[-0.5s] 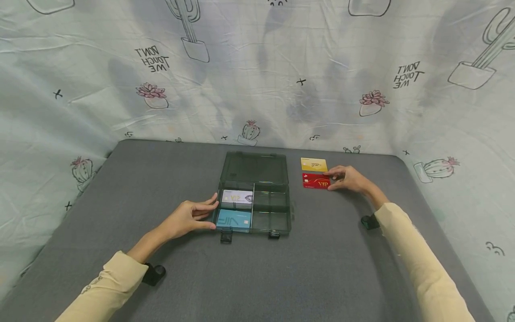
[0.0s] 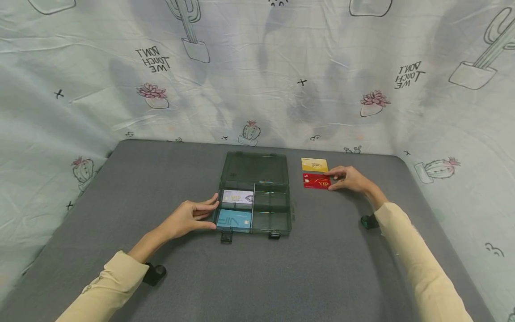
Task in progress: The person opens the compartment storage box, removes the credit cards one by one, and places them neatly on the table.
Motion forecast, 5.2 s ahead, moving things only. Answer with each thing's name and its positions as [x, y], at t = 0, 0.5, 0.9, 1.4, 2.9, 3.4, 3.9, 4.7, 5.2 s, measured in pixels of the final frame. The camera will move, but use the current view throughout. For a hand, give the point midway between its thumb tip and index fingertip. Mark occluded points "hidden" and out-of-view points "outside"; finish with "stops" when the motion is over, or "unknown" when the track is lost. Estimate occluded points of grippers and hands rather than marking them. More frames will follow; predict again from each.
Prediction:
right hand: [326, 182] [326, 182] [327, 182] [326, 181] [335, 176] [313, 192] [290, 211] [244, 218] [243, 229]

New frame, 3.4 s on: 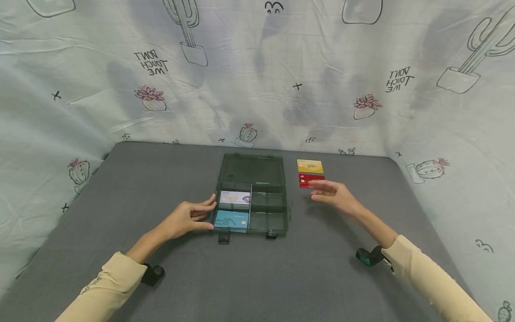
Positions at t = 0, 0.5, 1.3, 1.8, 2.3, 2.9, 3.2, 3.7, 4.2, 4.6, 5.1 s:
light blue VIP card: [232, 219] [232, 219] [232, 219] [231, 219] [229, 220] [229, 219] [227, 221] [232, 215] [239, 217] [246, 216] [248, 213]
right hand: [310, 192] [287, 210] [241, 218] [241, 229] [237, 220] [237, 221] [236, 221] [236, 207] [238, 217] [244, 216] [248, 215]

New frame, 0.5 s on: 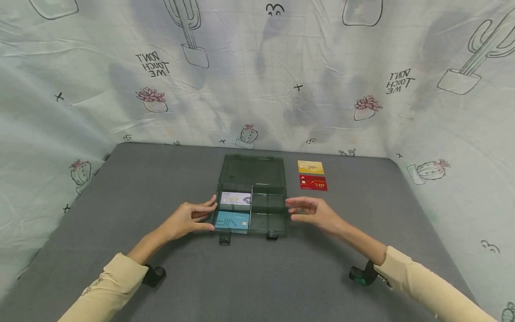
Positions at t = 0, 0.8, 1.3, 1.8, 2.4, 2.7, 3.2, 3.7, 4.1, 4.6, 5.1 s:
light blue VIP card: [233, 220] [233, 220] [231, 220] [230, 221] [230, 220] [228, 222] [233, 216] [240, 218] [247, 217] [249, 214] [253, 215]
right hand: [288, 211] [242, 219] [241, 230] [238, 221] [238, 222] [237, 222] [237, 208] [238, 218] [245, 217] [248, 216] [255, 217]

